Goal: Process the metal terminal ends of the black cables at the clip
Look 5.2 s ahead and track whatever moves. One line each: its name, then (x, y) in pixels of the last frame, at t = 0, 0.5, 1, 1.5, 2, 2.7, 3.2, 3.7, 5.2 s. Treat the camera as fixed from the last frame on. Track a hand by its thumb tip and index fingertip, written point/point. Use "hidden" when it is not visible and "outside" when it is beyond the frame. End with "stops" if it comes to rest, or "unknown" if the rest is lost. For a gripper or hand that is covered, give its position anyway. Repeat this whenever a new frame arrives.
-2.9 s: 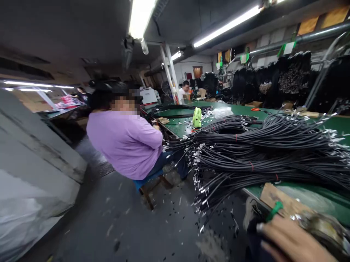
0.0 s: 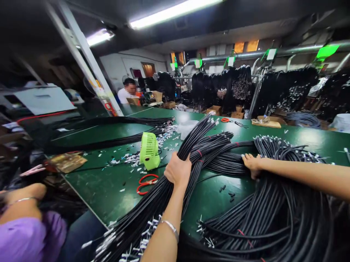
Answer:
black cable bundle with red tie: (163, 191) (159, 192) (157, 193) (162, 187) (165, 182) (170, 175) (165, 183) (159, 192) (181, 189)
black cable bundle with red tie: (236, 162) (233, 156) (231, 154) (242, 148) (244, 150) (285, 183) (283, 128) hidden (226, 138)
left hand: (188, 152)/(178, 155) (183, 151)/(174, 153) (184, 152)/(175, 154) (186, 152)/(176, 154) (188, 152)/(174, 153) (190, 151)/(176, 155) (188, 153)/(175, 157) (196, 157)/(185, 155) (219, 191)/(211, 179)
right hand: (257, 176)/(241, 157) (246, 165)/(239, 155) (243, 162)/(239, 153) (248, 158)/(243, 150) (253, 162)/(247, 154) (250, 211)/(241, 214) (253, 142)/(241, 137) unknown

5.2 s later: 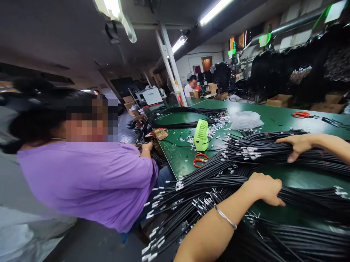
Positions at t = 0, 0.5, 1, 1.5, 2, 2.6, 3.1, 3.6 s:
black cable bundle with red tie: (309, 143) (347, 141) (346, 150) stops
black cable bundle with red tie: (219, 164) (219, 164) (229, 148) (240, 131) (241, 121) (244, 112) (238, 151) (273, 159)
left hand: (292, 210)/(276, 189) (292, 209)/(279, 189) (285, 206)/(276, 187) (284, 204)/(276, 186) (284, 205)/(276, 189) (283, 204)/(275, 189) (282, 205)/(277, 189) (283, 203)/(264, 183)
right hand: (296, 150)/(280, 139) (299, 143)/(291, 133) unknown

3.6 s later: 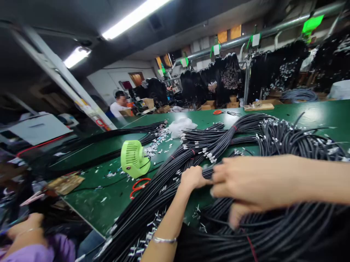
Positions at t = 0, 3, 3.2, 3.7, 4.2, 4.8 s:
black cable bundle with red tie: (178, 188) hidden outside outside outside hidden

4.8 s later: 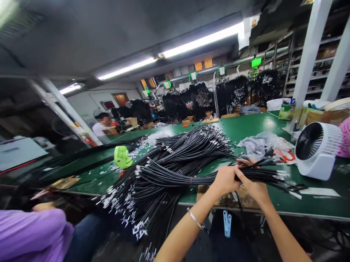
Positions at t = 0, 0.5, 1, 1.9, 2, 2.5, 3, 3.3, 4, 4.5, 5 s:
black cable bundle with red tie: (191, 180) (193, 189) (184, 185) (182, 188) (182, 188) (183, 190) (183, 189) (182, 190) (182, 190) (184, 189) (185, 190)
left hand: (238, 181)/(240, 173) (262, 242)/(267, 233) outside outside/(218, 256) (214, 255)/(212, 255) outside outside/(225, 258) (221, 258)/(221, 258) outside (224, 256)/(225, 258) (226, 259)/outside
right hand: (239, 170)/(244, 157) (222, 186)/(221, 176) (202, 184)/(206, 177) (246, 225)/(246, 225) (240, 246)/(241, 250) (226, 248)/(229, 260) (229, 246)/outside (228, 245)/(225, 254) (224, 247)/(227, 254) (228, 246)/(228, 253) (229, 249)/outside

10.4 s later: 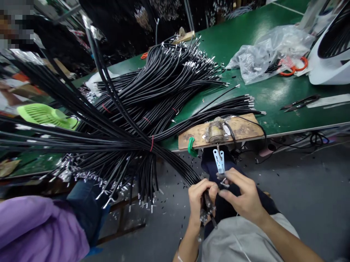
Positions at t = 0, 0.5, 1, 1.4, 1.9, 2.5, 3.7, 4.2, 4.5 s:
left hand: (215, 186)/(217, 195) (225, 187)/(222, 189) (222, 180)/(219, 181) (221, 184)/(221, 184) (224, 195)/(221, 194) (219, 189)/(219, 191) (230, 196)/(225, 194) (220, 184)/(215, 185) (222, 179)/(221, 180)
right hand: (223, 186)/(222, 179) (224, 173)/(231, 184) (220, 149)/(216, 162) (234, 151)/(224, 161) (229, 195)/(233, 190) (227, 184)/(222, 186) (230, 188)/(227, 188) (219, 152)/(219, 164) (221, 151)/(214, 162)

